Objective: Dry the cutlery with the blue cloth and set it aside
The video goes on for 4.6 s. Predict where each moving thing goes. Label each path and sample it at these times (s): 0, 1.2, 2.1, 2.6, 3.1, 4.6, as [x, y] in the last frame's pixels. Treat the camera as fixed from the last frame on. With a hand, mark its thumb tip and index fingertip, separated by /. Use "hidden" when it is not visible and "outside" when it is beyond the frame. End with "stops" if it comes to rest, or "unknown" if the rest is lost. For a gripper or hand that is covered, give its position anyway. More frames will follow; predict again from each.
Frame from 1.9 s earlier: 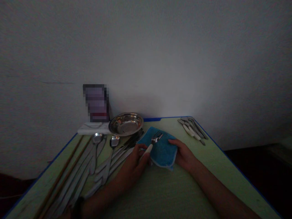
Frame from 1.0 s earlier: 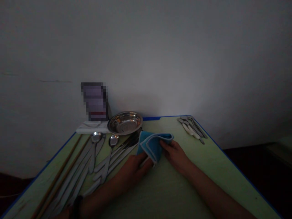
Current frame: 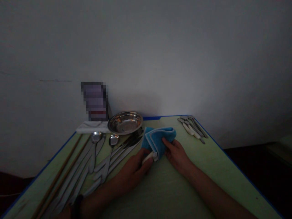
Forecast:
white-handled fork: [151, 155] [151, 155] [153, 153] [151, 146] [157, 153] [156, 154]
blue cloth: [158, 140] [158, 140] [160, 138] [166, 133] [167, 141] [162, 144]
left hand: [153, 158]/[154, 159] [152, 158]/[149, 174] [151, 156]/[148, 174] [146, 153]/[145, 171] [153, 161]/[149, 176] [153, 162]/[152, 174]
right hand: [163, 138]/[161, 137] [165, 136]/[163, 135] [170, 135]/[168, 132] [175, 137]/[177, 135] [172, 135]/[169, 133] [165, 137]/[161, 138]

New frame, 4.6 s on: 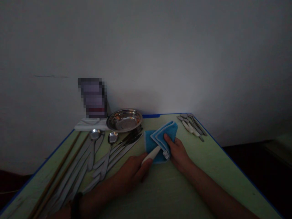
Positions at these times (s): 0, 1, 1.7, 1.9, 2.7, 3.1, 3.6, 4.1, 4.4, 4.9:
white-handled fork: [156, 151] [151, 143] [153, 148] [151, 143] [152, 144] [154, 146] [154, 152] [151, 141] [151, 143] [156, 148]
blue cloth: [161, 141] [166, 137] [163, 136] [164, 136] [168, 134] [162, 135] [161, 138] [168, 133] [166, 134] [162, 137]
left hand: [153, 160]/[151, 171] [147, 152]/[145, 169] [152, 159]/[151, 168] [149, 153]/[147, 167] [150, 154]/[146, 168] [152, 157]/[149, 168] [154, 160]/[152, 170] [147, 152]/[144, 167] [149, 153]/[146, 168] [155, 158]/[154, 167]
right hand: [165, 135]/[161, 135] [175, 132]/[169, 129] [170, 131]/[166, 129] [170, 137]/[169, 131] [172, 135]/[173, 133] [169, 136]/[169, 135] [164, 136]/[161, 136] [174, 130]/[171, 129] [167, 140]/[170, 137] [171, 132]/[165, 132]

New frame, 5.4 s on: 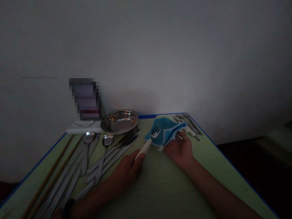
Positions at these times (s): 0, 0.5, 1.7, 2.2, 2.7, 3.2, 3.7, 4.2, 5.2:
white-handled fork: [147, 145] [149, 162] [143, 145] [145, 157] [145, 154] [144, 153] [144, 150] [145, 148] [145, 144]
blue cloth: [165, 132] [157, 146] [158, 154] [158, 152] [158, 155] [158, 147] [160, 138] [160, 137] [167, 138]
left hand: [145, 154]/[142, 168] [152, 165]/[149, 174] [131, 142]/[132, 162] [142, 158]/[140, 175] [138, 152]/[135, 170] [140, 153]/[138, 169] [138, 154]/[138, 169] [138, 154]/[137, 170] [138, 153]/[137, 167]
right hand: [175, 130]/[170, 126] [159, 137]/[157, 136] [158, 146]/[153, 145] [158, 140]/[156, 145] [157, 154]/[152, 149] [159, 138]/[154, 138] [165, 130]/[162, 129] [162, 137]/[161, 132] [169, 129]/[163, 129]

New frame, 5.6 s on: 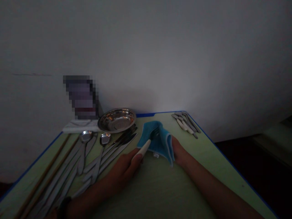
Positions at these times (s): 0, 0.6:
right hand: [160, 132]/[154, 130] [157, 136]/[155, 139]

